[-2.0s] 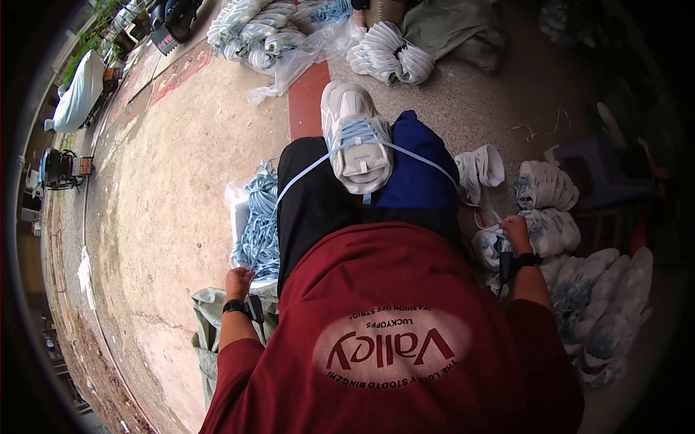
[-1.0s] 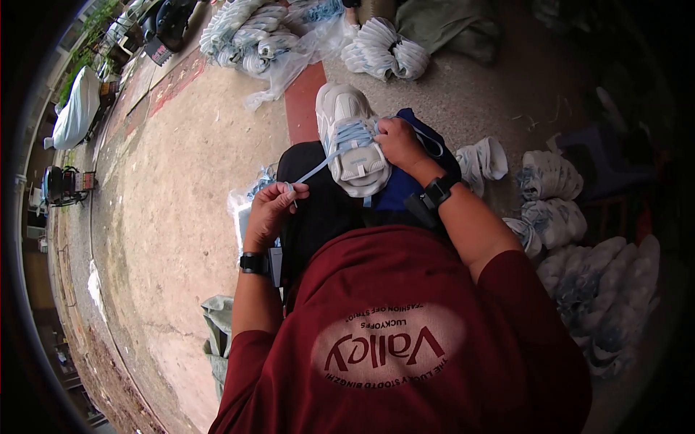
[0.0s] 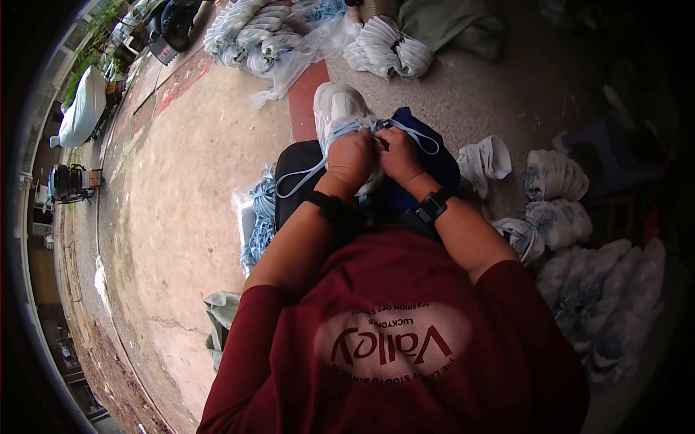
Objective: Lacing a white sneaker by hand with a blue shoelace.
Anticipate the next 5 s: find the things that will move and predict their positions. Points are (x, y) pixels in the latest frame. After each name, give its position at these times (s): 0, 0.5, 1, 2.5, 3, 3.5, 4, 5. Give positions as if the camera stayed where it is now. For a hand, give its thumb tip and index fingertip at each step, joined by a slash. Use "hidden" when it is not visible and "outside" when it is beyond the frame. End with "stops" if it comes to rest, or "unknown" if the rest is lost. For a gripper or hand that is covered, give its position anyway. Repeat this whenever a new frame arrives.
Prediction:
left hand: (370, 143)/(364, 144) (332, 170)/(329, 173) (327, 145)/(327, 144) (330, 152)/(324, 150) (363, 150)/(358, 150) (297, 170)/(295, 172) (253, 213)/(256, 215) (333, 148)/(331, 145)
right hand: (377, 143)/(377, 142) (348, 156)/(351, 156) (349, 158)/(344, 147) (341, 149)/(341, 146) (383, 149)/(384, 151) (426, 142)/(431, 144) (479, 164)/(482, 160) (379, 136)/(376, 130)

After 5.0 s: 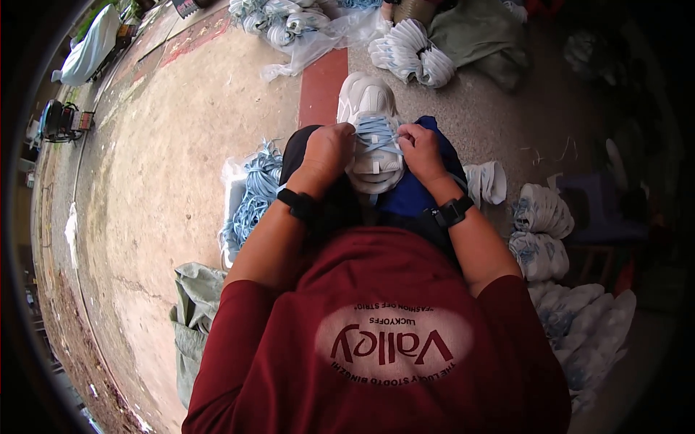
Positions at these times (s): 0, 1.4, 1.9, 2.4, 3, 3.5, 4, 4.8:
left hand: (351, 139)/(350, 135) (319, 153)/(318, 152) (234, 183)/(232, 174) (223, 213)/(221, 214) (347, 155)/(342, 157) (346, 156)/(340, 159) (390, 152)/(385, 150) (260, 133)/(261, 135)
right hand: (400, 138)/(398, 132) (441, 159)/(442, 160) (507, 166)/(508, 166) (518, 202)/(519, 202) (397, 141)/(405, 146) (392, 140)/(399, 143) (396, 144)/(397, 148) (363, 163)/(364, 161)

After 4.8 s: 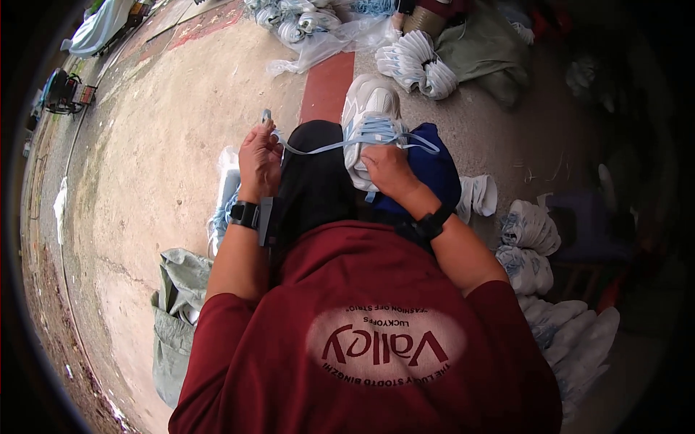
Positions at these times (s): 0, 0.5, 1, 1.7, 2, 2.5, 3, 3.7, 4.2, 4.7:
left hand: (267, 122)/(267, 124) (349, 142)/(347, 140) (355, 145)/(348, 147) (345, 149)/(346, 144) (346, 150)/(344, 139) (382, 161)/(373, 159) (258, 164)/(257, 163) (279, 163)/(278, 169) (386, 163)/(386, 162) (386, 161)/(384, 161)
right hand: (363, 162)/(364, 160) (370, 156)/(364, 145) (371, 152)/(362, 147) (357, 149)/(360, 149) (376, 167)/(379, 167) (428, 158)/(425, 160) (469, 185)/(469, 187) (463, 170)/(466, 173) (401, 143)/(405, 152) (393, 147)/(402, 153)

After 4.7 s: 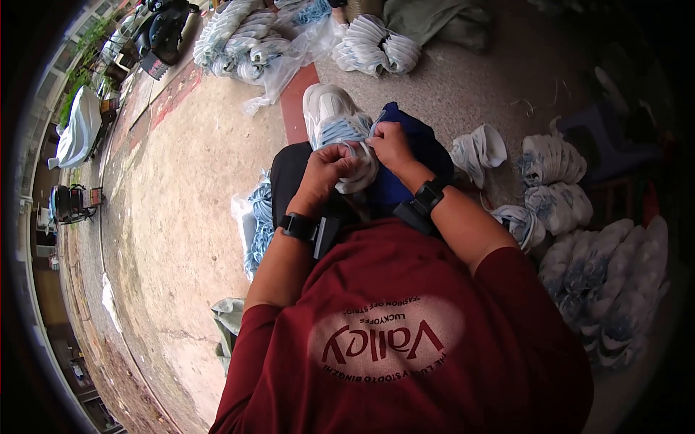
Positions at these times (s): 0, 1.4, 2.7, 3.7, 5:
white sneaker upper with blue trim: (342, 136) (344, 133) (345, 133) (344, 136) (400, 79)
light blue shoelace: (342, 131) (335, 135) (341, 133) (343, 125) (398, 53)
left hand: (357, 158)/(356, 159) (286, 160)/(287, 161) (330, 163)/(327, 164) (297, 157)/(285, 147) (201, 195)/(206, 174)
right hand: (366, 140)/(377, 141) (341, 159)/(342, 164) (337, 159)/(336, 157) (363, 176)/(360, 169) (406, 109)/(406, 92)

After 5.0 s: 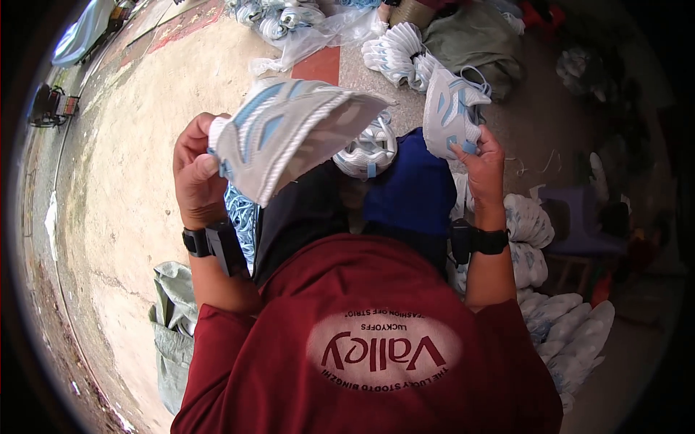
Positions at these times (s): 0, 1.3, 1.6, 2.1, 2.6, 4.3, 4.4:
white sneaker upper with blue trim: (288, 130) (364, 127) (369, 130) (365, 140) stops
left hand: (213, 162)/(221, 133) (371, 136)/(355, 115) (374, 148)/(361, 124) (243, 195)/(240, 185) (246, 187)/(244, 190) (206, 190)/(204, 192) (217, 184)/(210, 180)
right hand: (450, 146)/(458, 131) (377, 144)/(395, 124) (385, 156)/(400, 132) (451, 165)/(455, 157) (449, 162)/(450, 155) (389, 172)/(389, 174) (385, 172)/(386, 174)

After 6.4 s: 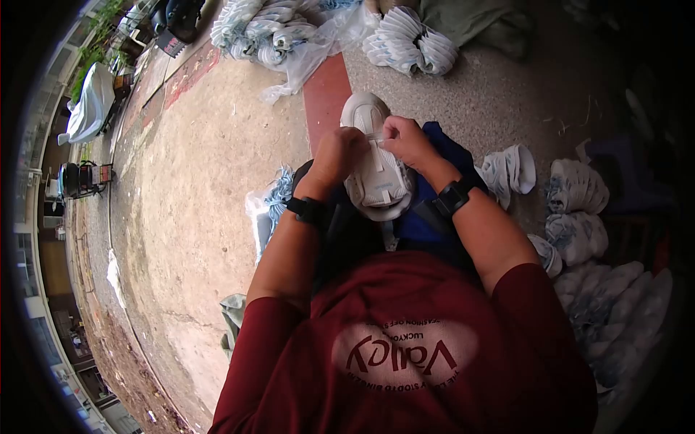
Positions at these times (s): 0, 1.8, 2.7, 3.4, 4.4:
light blue shoelace: (371, 139) (347, 160) (363, 138) (371, 145) (366, 142)
left hand: (364, 145)/(360, 144) (213, 239)/(213, 239) (190, 297)/(196, 303) (374, 176)/(383, 161) (371, 174)/(380, 158)
right hand: (382, 144)/(387, 142) (653, 142)/(653, 125) (561, 191)/(564, 193) (391, 125)/(395, 130) (385, 131)/(390, 131)

